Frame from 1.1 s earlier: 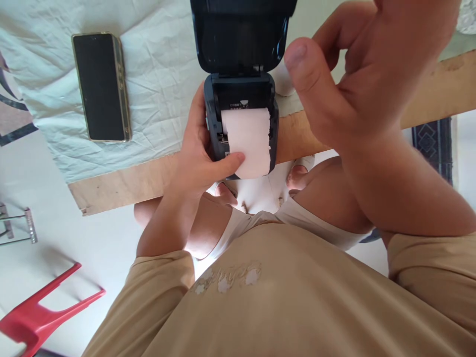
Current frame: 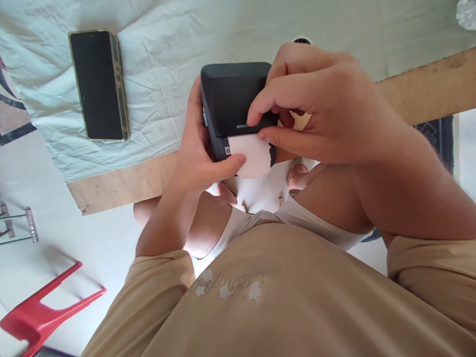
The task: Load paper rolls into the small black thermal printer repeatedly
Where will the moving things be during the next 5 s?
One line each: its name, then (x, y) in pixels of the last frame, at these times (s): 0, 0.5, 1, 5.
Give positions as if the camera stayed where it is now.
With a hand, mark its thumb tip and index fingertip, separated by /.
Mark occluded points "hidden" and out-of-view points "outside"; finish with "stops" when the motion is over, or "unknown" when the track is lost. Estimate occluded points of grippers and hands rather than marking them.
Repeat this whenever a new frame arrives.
long white paper roll with narrow core: (249, 154) (244, 159) (242, 163) (246, 158)
left hand: (236, 177)/(216, 86) (212, 133)/(219, 95) (228, 138)/(225, 87) (175, 93)/(206, 53)
right hand: (261, 129)/(246, 124) (253, 128)/(227, 95) unknown

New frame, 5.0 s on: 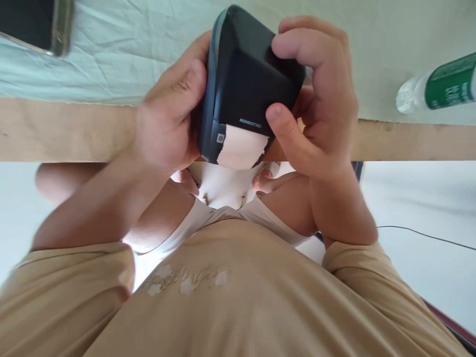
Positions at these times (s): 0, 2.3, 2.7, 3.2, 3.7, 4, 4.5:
long white paper roll with narrow core: (242, 147) (367, 48) (381, 39) stops
short white paper roll with wide black core: hidden (304, 73) (304, 73) (334, 58) (286, 76) (252, 88) (251, 101)
left hand: (182, 33)/(236, 8) (208, 57)/(233, 30) (214, 66)/(243, 34) (215, 63)/(236, 38) (220, 60)/(237, 45) (218, 68)/(234, 41) (232, 102)/(235, 35)
right hand: (276, 107)/(265, 51) (334, 80)/(357, 38) (284, 101)/(297, 37) (355, 41)/(331, 4) unknown

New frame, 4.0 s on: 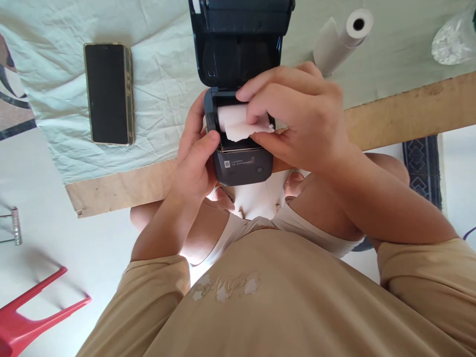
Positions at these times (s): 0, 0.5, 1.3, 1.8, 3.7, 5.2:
small black thermal printer: (240, 132) (238, 130) (241, 128) (240, 131) (242, 130) (232, 126)
short white paper roll with wide black core: (242, 120) (238, 136) (245, 140) (249, 162) (248, 170) (243, 165)
left hand: (207, 125)/(217, 95) (224, 142)/(216, 93) (238, 160)/(216, 94) (236, 159)/(214, 94) (224, 152)/(209, 98) (179, 116)/(217, 103)
right hand: (254, 116)/(251, 123) (247, 175)/(249, 152) (278, 115)/(258, 78) (266, 149)/(247, 104) (247, 146)/(235, 93) (243, 139)/(231, 81)

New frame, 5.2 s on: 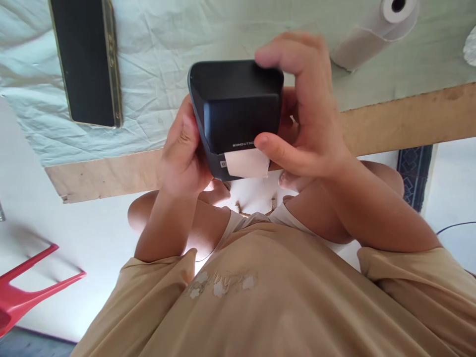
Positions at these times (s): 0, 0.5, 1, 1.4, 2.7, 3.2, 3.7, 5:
small black thermal printer: (237, 117) (241, 116) (245, 123) (249, 125) (241, 123) (242, 123) (238, 128) (241, 122)
long white paper roll with narrow core: (374, 34) (374, 34) (374, 34) (374, 34) (373, 29) outside (269, 107) (241, 132)
short white paper roll with wide black core: (246, 163) (245, 162) (247, 126) (252, 134) (303, 82) stops
left hand: (175, 99)/(220, 86) (189, 120)/(219, 89) (197, 145)/(209, 74) (219, 142)/(226, 80) (204, 128)/(210, 78) (202, 130)/(214, 82) (197, 132)/(213, 84) (224, 167)/(208, 83)
right hand: (251, 137)/(240, 60) (255, 148)/(256, 65) (261, 100)/(258, 102) (262, 140)/(247, 112) (346, 55)/outside (395, 22)/outside (258, 113)/(245, 91) (243, 170)/(245, 158)

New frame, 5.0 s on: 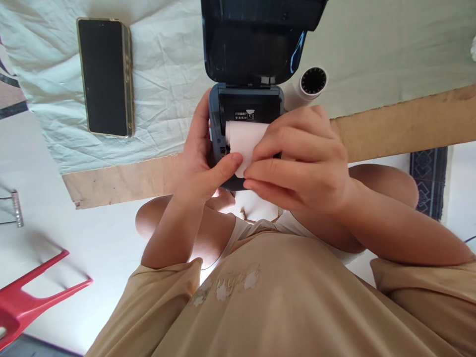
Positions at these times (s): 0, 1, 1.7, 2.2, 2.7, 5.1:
long white paper roll with narrow core: (247, 139) (251, 144) (252, 170) (250, 174) (250, 173) (250, 132)
left hand: (230, 172)/(215, 94) (238, 174)/(211, 92) (231, 187)/(215, 101) (227, 170)/(222, 105) (217, 161)/(221, 109) (214, 157)/(207, 89)
right hand: (249, 175)/(251, 164) (297, 112)/(287, 69) (276, 144)/(275, 102) (264, 156)/(262, 88) (262, 155)/(256, 85) (275, 98)/(270, 94)

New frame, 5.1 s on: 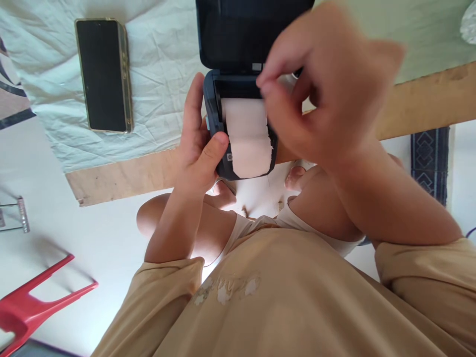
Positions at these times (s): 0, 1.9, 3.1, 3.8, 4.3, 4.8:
long white paper roll with narrow core: (245, 121) (394, 11) stops
short white paper roll with wide black core: (280, 92) (280, 92) (248, 105) (243, 130) (248, 138) (250, 165)
left hand: (208, 142)/(200, 78) (211, 134)/(204, 79) (225, 138)/(216, 78) (235, 164)/(201, 80) (241, 170)/(208, 83) (228, 149)/(217, 84)
right hand: (265, 82)/(261, 82) (296, 89)/(297, 29) (269, 109)/(255, 108) (255, 174)/(260, 153) (275, 121)/(267, 70) (252, 143)/(241, 75)

